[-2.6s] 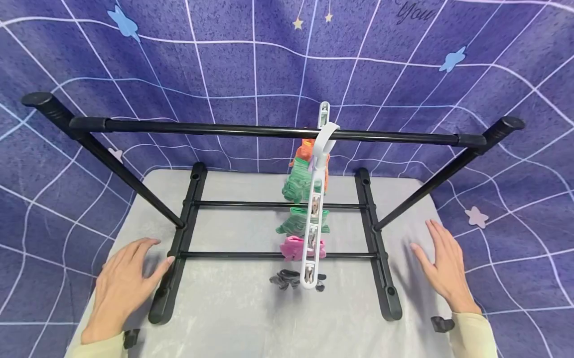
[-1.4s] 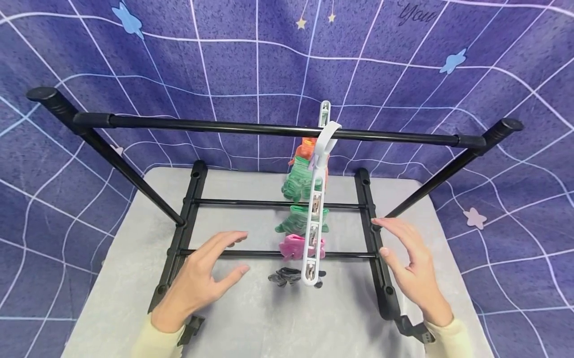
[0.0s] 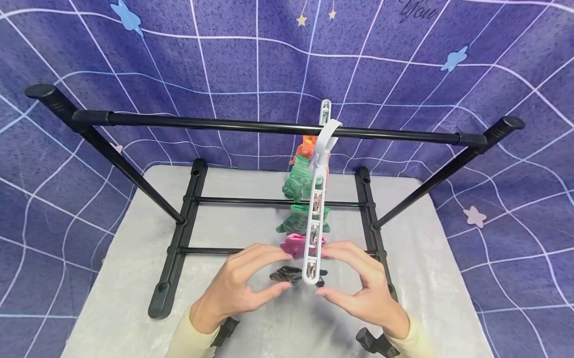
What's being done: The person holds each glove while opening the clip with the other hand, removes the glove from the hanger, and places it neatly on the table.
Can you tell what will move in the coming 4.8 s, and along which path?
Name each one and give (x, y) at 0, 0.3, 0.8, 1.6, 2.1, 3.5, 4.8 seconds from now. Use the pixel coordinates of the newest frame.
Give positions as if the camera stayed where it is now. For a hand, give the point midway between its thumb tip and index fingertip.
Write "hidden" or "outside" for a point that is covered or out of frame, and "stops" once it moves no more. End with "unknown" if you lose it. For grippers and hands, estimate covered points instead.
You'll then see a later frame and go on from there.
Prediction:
right hand: (314, 270) (306, 270) (301, 270) (300, 272) (299, 274) (305, 272) (309, 272)

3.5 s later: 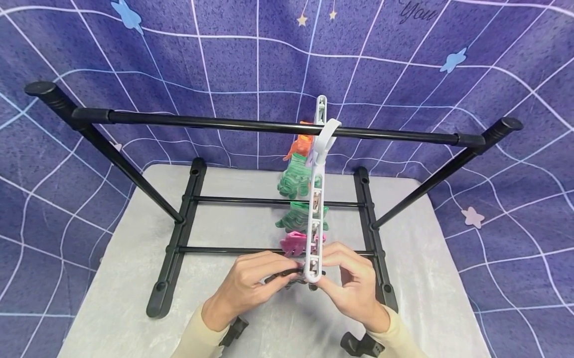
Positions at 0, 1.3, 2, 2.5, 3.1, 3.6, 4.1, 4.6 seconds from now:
gray striped knit glove: (292, 275) (291, 282) (289, 279) (283, 275) (279, 276) (275, 277) (272, 278) (268, 276)
left hand: (291, 272) (285, 272) (284, 270) (279, 268) (271, 266) (267, 265) (265, 265) (260, 264)

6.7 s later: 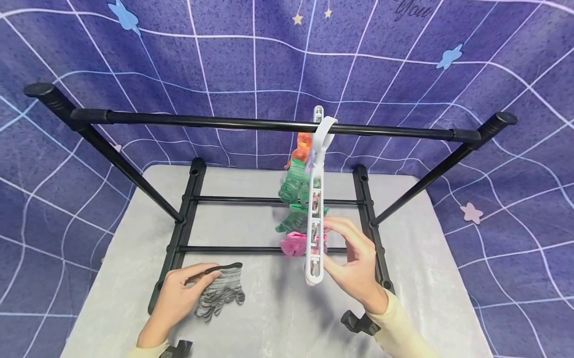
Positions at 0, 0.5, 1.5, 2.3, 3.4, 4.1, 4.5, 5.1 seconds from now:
gray striped knit glove: (221, 288) (208, 296) (201, 293) (201, 290) (204, 291) (207, 293) (195, 287) (195, 287)
left hand: (213, 270) (201, 273) (190, 265) (187, 261) (188, 265) (186, 266) (184, 269) (201, 258)

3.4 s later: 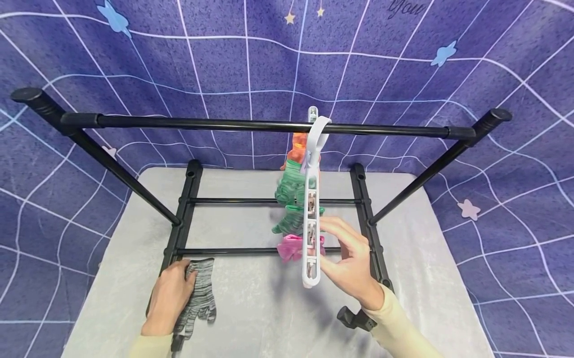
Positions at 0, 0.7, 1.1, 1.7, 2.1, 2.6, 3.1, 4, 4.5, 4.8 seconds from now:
left hand: (185, 267) (183, 269) (182, 272) (198, 261) (222, 253) (243, 251) (270, 245) (286, 243) stops

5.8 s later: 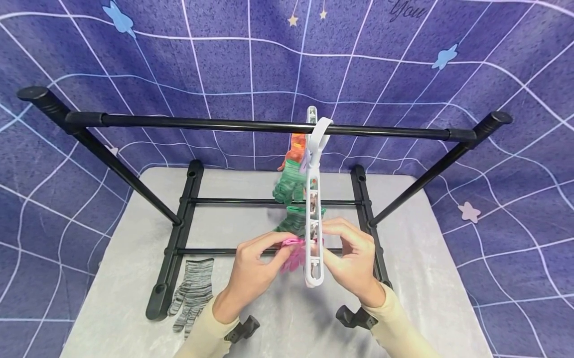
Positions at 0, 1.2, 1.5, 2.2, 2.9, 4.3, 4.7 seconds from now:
pink knit glove: (295, 252) (293, 255) (292, 256) (279, 262) (258, 280) (231, 293) (230, 293)
left hand: (289, 243) (285, 243) (284, 244) (267, 250) (243, 263) (219, 264) (219, 265)

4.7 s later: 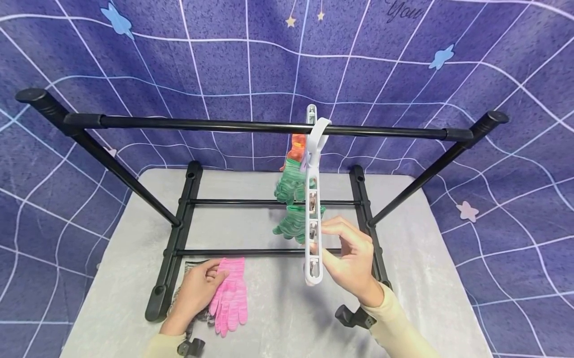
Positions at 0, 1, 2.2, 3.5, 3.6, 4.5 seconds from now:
right hand: (307, 237) (303, 240) (312, 213) (306, 211) stops

